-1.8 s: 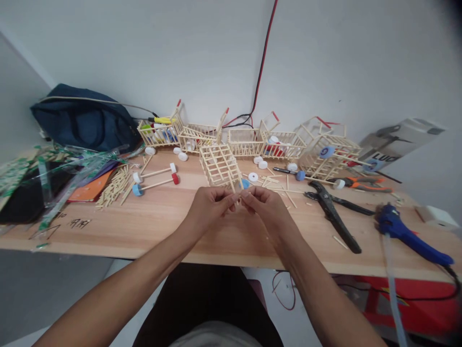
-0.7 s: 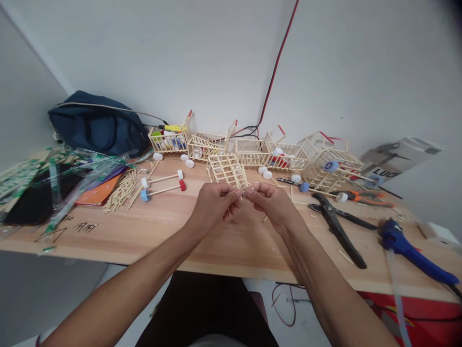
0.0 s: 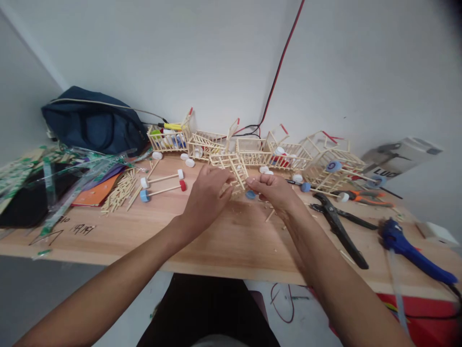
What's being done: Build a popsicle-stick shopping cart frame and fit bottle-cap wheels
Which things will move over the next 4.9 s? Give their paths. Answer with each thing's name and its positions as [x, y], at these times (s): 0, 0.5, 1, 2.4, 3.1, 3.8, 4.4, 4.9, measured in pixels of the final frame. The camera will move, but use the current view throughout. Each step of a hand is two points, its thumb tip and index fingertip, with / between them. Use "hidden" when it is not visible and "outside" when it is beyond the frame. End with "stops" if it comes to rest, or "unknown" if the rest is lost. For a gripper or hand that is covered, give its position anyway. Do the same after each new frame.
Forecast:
left hand: [230, 186]/[234, 183] [234, 187]/[237, 187] [233, 190]/[239, 184] [231, 194]/[240, 186] [231, 194]/[239, 186] [235, 195]/[234, 194] [237, 192]/[237, 197] [238, 192]/[237, 197]
right hand: [244, 179]/[252, 188] [243, 179]/[250, 188] [242, 181]/[249, 191] [247, 188]/[250, 196] [248, 186]/[248, 195] [248, 190]/[253, 204] [246, 187]/[250, 202] [247, 185]/[250, 201]

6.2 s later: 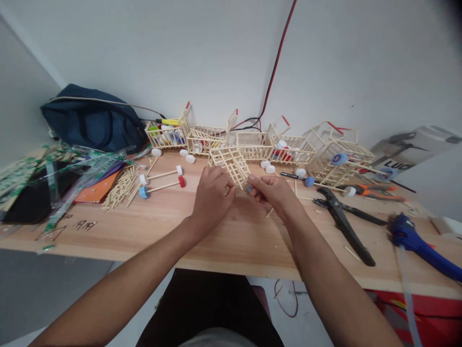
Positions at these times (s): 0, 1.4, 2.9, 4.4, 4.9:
thin wooden stick: hidden hidden hidden [258, 207] [260, 217]
left hand: [231, 185]/[232, 191] [234, 184]/[232, 190] [231, 186]/[233, 189] [249, 209]/[252, 211] [252, 215]/[252, 220]
right hand: [247, 176]/[252, 189] [251, 183]/[250, 181] [252, 183]/[251, 185] [277, 210]/[274, 209] [284, 217]/[280, 218]

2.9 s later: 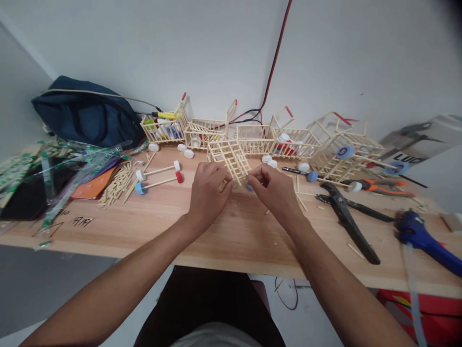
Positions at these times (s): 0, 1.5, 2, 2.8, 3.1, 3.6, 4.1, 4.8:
thin wooden stick: hidden [256, 203] [259, 214] [261, 205] hidden hidden hidden [257, 207]
thin wooden stick: hidden [263, 198] [266, 207] [287, 190] [303, 187] [307, 190] [304, 193] [285, 200]
left hand: [229, 181]/[231, 185] [247, 206]/[250, 208] [250, 212]/[251, 217] [247, 204]/[251, 207] [247, 188]/[254, 193] [274, 179]/[275, 184] [273, 168]/[278, 172] [241, 205]/[244, 212]
right hand: [251, 178]/[250, 181] [277, 206]/[274, 205] [284, 213]/[281, 214] [302, 193]/[302, 197] [312, 193]/[316, 194] [317, 199]/[315, 197] [316, 200]/[313, 198] [300, 206]/[296, 205]

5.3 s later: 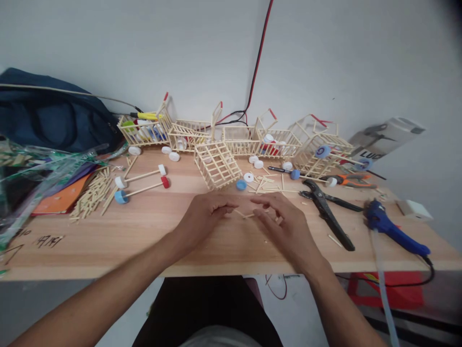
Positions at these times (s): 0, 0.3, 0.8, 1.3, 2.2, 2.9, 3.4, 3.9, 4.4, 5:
thin wooden stick: [239, 213] hidden hidden hidden [237, 228] [237, 228] [232, 231] [233, 234] [232, 230] [231, 226]
left hand: [231, 208]/[239, 208] [231, 210]/[232, 211] [226, 209]/[231, 213] [224, 211]/[230, 219] [227, 214]/[231, 219] [231, 214]/[233, 210] [230, 211]/[224, 212] [229, 214]/[224, 214] [233, 208]/[224, 209] [231, 215]/[226, 220]
right hand: [258, 210]/[251, 201] [234, 213]/[233, 212] [237, 212]/[234, 215] [239, 212]/[236, 220] [243, 221]/[239, 230] [233, 217]/[238, 221] [233, 221]/[229, 226] [231, 222]/[234, 227] [235, 214]/[236, 219] [232, 217]/[235, 226]

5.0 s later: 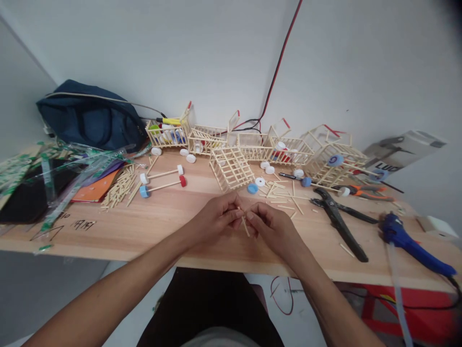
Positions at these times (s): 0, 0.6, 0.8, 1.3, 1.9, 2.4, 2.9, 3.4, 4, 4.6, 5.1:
thin wooden stick: [245, 224] [242, 216] [241, 214] [238, 208] [225, 216] [220, 216] [232, 207] hidden hidden [224, 203] [220, 202]
thin wooden stick: hidden hidden [267, 218] [267, 218] [267, 218] [267, 218] [267, 218] [267, 218] [267, 218] [256, 209] [234, 215]
thin wooden stick: hidden hidden hidden hidden hidden hidden [254, 207] [249, 204] [243, 226] [228, 204] [225, 203]
left hand: [246, 213]/[240, 217] [241, 217]/[238, 227] [240, 212]/[240, 223] [238, 195]/[233, 199] [237, 196]/[236, 195] [237, 192]/[230, 200] [248, 213]/[249, 213] [240, 207]/[235, 221] [243, 204]/[236, 219] [243, 206]/[238, 206] [235, 204]/[232, 215]
right hand: [246, 215]/[248, 225] [250, 217]/[250, 221] [270, 201]/[272, 209] [283, 188]/[279, 188] [273, 187]/[271, 188] [273, 191]/[272, 193] [254, 200]/[256, 204] [258, 199]/[259, 204] [262, 235]/[258, 237] [263, 212]/[259, 212] [242, 212]/[239, 216]

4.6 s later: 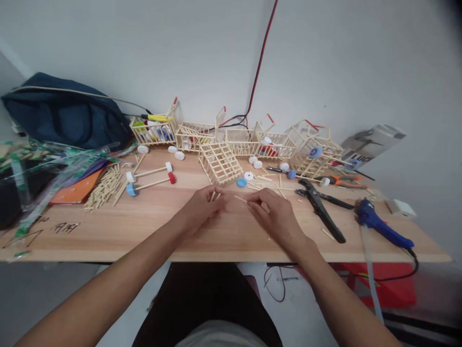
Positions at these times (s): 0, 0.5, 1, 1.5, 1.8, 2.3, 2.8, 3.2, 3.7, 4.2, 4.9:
thin wooden stick: [243, 200] [221, 205] [220, 205] [222, 209] [223, 212] [225, 216] [225, 212] [213, 205] [239, 190] [241, 185] [235, 187]
left hand: [231, 198]/[226, 199] [224, 197]/[222, 207] [224, 197]/[222, 207] [223, 198]/[223, 205] [224, 209]/[231, 208] [229, 194]/[222, 206] [229, 194]/[220, 209] [223, 191]/[217, 202] [234, 202]/[231, 213] [232, 197]/[227, 207] [242, 190]/[232, 206]
right hand: [251, 203]/[248, 204] [231, 204]/[228, 209] [229, 205]/[227, 208] [229, 201]/[227, 205] [235, 198]/[232, 203] [228, 204]/[229, 211] [230, 204]/[232, 215] [259, 192]/[269, 208] [257, 186]/[256, 193] [241, 181]/[248, 193] [238, 191]/[239, 201]

